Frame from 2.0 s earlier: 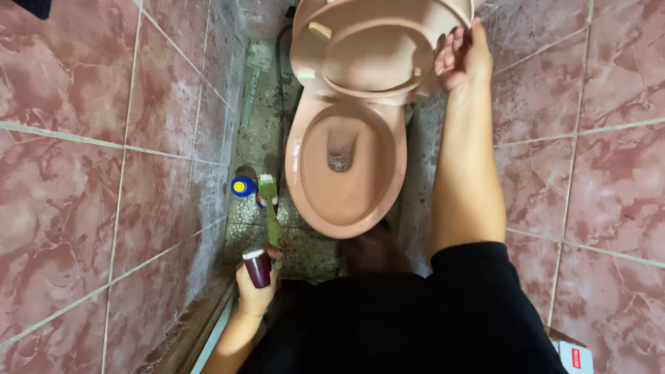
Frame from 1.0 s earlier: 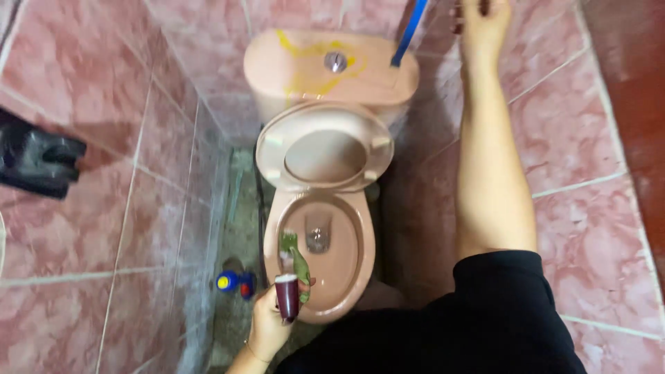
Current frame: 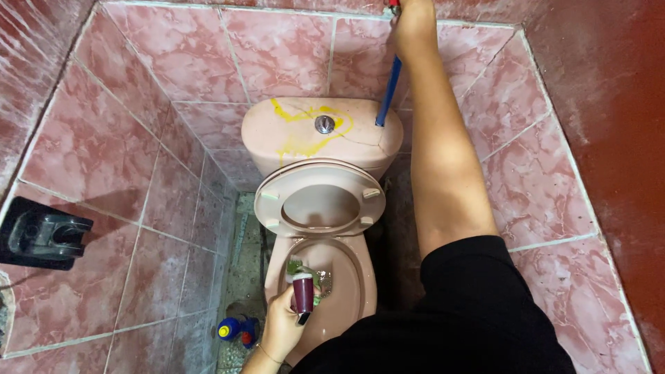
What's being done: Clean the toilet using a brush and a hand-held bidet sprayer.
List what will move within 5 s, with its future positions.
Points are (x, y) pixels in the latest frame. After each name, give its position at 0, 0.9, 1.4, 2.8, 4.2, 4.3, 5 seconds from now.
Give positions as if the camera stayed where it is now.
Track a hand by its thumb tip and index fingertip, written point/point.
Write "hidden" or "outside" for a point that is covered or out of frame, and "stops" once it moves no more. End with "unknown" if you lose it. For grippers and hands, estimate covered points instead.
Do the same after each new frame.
green toilet brush: (310, 275) (309, 276) (314, 292) (328, 326) (330, 317) (339, 324) (339, 303)
maroon bidet sprayer: (303, 294) (304, 299) (308, 306) outside outside outside outside
left hand: (311, 305)/(315, 292) (313, 306)/(316, 296) (318, 313)/(321, 304) outside outside outside outside
right hand: (401, 12)/(395, 3) (404, 14)/(409, 18) (345, 297)/(331, 291) (343, 351)/(346, 339) (342, 339)/(346, 329) (353, 339)/(356, 327) (344, 304)/(346, 313)

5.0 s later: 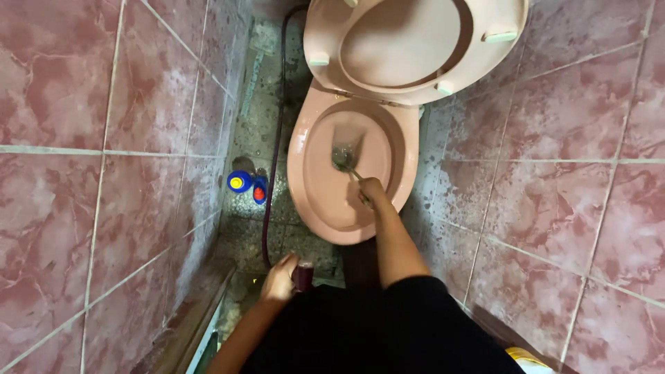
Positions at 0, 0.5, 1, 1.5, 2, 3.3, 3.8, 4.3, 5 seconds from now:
green toilet brush: (355, 177) (332, 191) (327, 205) (342, 212) (394, 171) (423, 209) (413, 201) (414, 187) (413, 219)
maroon bidet sprayer: (302, 277) (307, 274) (300, 281) (303, 284) (304, 298) (308, 292) (303, 284) (303, 281) (279, 243)
left hand: (297, 271)/(300, 259) (307, 272)/(302, 264) (297, 285)/(298, 266) (306, 282)/(300, 276) (306, 294)/(302, 286) (315, 316)/(303, 284) (312, 309)/(301, 274) (311, 303)/(299, 268) (292, 257)/(282, 236)
right hand: (360, 179)/(360, 188) (345, 221)/(349, 209) (343, 236)/(345, 225) (365, 236)/(364, 226) (404, 195)/(403, 185) (420, 246)/(429, 235) (413, 245)/(421, 231) (412, 228)/(421, 215) (410, 265)/(420, 251)

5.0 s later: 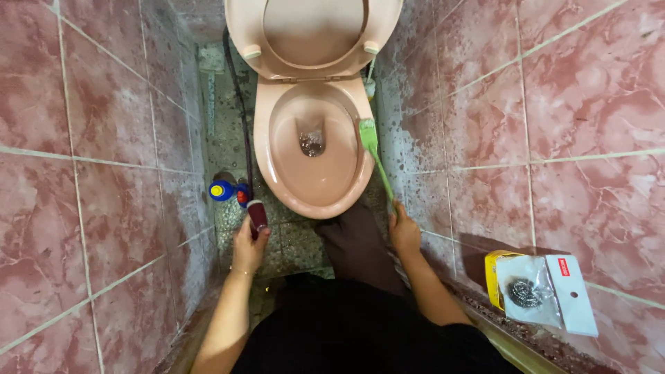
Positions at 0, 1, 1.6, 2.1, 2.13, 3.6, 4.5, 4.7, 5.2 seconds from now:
green toilet brush: (381, 171) (330, 221) (326, 207) (297, 146) (293, 151) (321, 178) (318, 180) stops
maroon bidet sprayer: (257, 217) (266, 238) (257, 236) (261, 230) (261, 229) (304, 137) (316, 130) (301, 122) (303, 124)
left hand: (270, 226)/(259, 212) (280, 246)/(264, 233) (271, 243)/(254, 228) (271, 234)/(253, 220) (271, 234)/(253, 219) (309, 150)/(300, 138) (319, 138)/(314, 131) (306, 128)/(299, 123) (308, 132)/(304, 129)
right hand: (391, 214)/(396, 199) (343, 238)/(345, 229) (343, 226)/(342, 218) (305, 162)/(301, 166) (305, 169)/(302, 171) (334, 203)/(335, 194) (329, 203)/(329, 196) stops

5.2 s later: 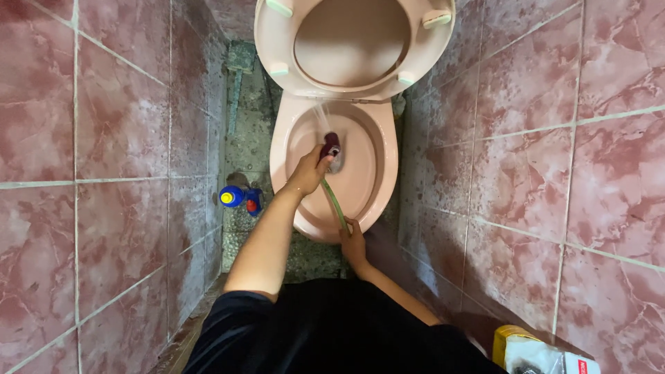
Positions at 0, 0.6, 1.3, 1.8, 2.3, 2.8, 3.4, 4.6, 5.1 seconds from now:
green toilet brush: (331, 197) (331, 196) (342, 192) (367, 219) (389, 236) (410, 236) (423, 245) (407, 239) (403, 238)
maroon bidet sprayer: (329, 148) (266, 184) (278, 217) (315, 271) (317, 283) (364, 274) (386, 248) (350, 200) (349, 208)
left hand: (333, 157)/(330, 151) (265, 186)/(272, 190) (277, 217)/(285, 218) (317, 279)/(313, 261) (322, 296)/(314, 280) (367, 288)/(360, 272) (388, 264)/(378, 249) (356, 212)/(350, 197) (347, 216)/(342, 198)
right hand: (341, 227)/(344, 219) (341, 229)/(344, 219) (351, 230)/(355, 219) (370, 252)/(378, 244) (390, 275)/(397, 267) (404, 286)/(412, 275) (415, 287)/(422, 277) (404, 270)/(410, 263) (401, 267)/(406, 261)

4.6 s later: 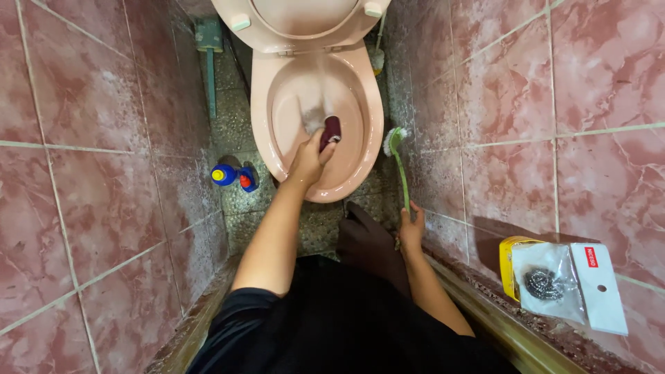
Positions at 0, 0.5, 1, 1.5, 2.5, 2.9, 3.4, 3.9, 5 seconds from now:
green toilet brush: (402, 177) (399, 178) (399, 180) (394, 182) (390, 190) (389, 173) (391, 167) (391, 167) (400, 156)
maroon bidet sprayer: (330, 133) (331, 142) (293, 134) (322, 160) (321, 208) (330, 203) (338, 206) (336, 201) (339, 179)
left hand: (337, 144)/(330, 132) (330, 149)/(323, 134) (305, 149)/(295, 135) (328, 179)/(320, 155) (322, 221)/(317, 204) (331, 215)/(326, 191) (340, 222)/(330, 208) (340, 216)/(332, 199) (343, 195)/(336, 176)
right hand: (404, 207)/(409, 200) (401, 207)/(406, 201) (400, 209)/(405, 202) (396, 207)/(400, 201) (395, 210)/(402, 196) (391, 191)/(395, 173) (392, 192)/(396, 176) (394, 182)/(404, 169) (406, 164)/(405, 149)

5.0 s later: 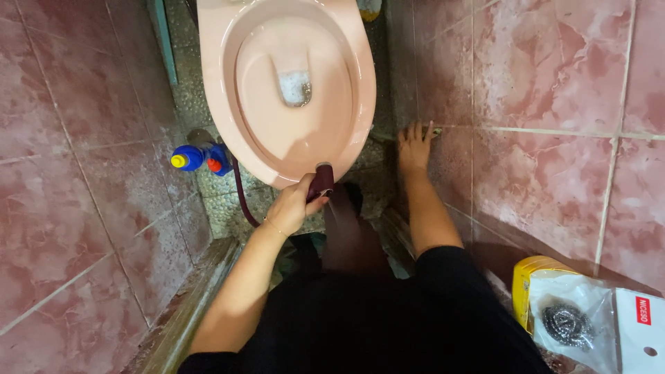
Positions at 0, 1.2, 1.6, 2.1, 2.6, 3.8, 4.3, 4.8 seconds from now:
green toilet brush: (397, 138) (410, 135) stops
maroon bidet sprayer: (321, 182) (304, 193) (302, 180) (272, 161) (298, 206) (379, 200) (393, 167) (380, 140)
left hand: (326, 201)/(317, 178) (303, 213)/(277, 178) (291, 212)/(259, 182) (251, 173)/(244, 163) (277, 171)/(255, 151) (338, 178)/(346, 157) (337, 169)/(338, 150) (315, 176)/(320, 162)
right hand: (404, 146)/(403, 128) (318, 201)/(307, 204) (307, 190)/(297, 178) (279, 157)/(267, 164) (306, 207)/(294, 208) (398, 201)/(374, 194) (411, 167)/(386, 162) (393, 149)/(372, 135)

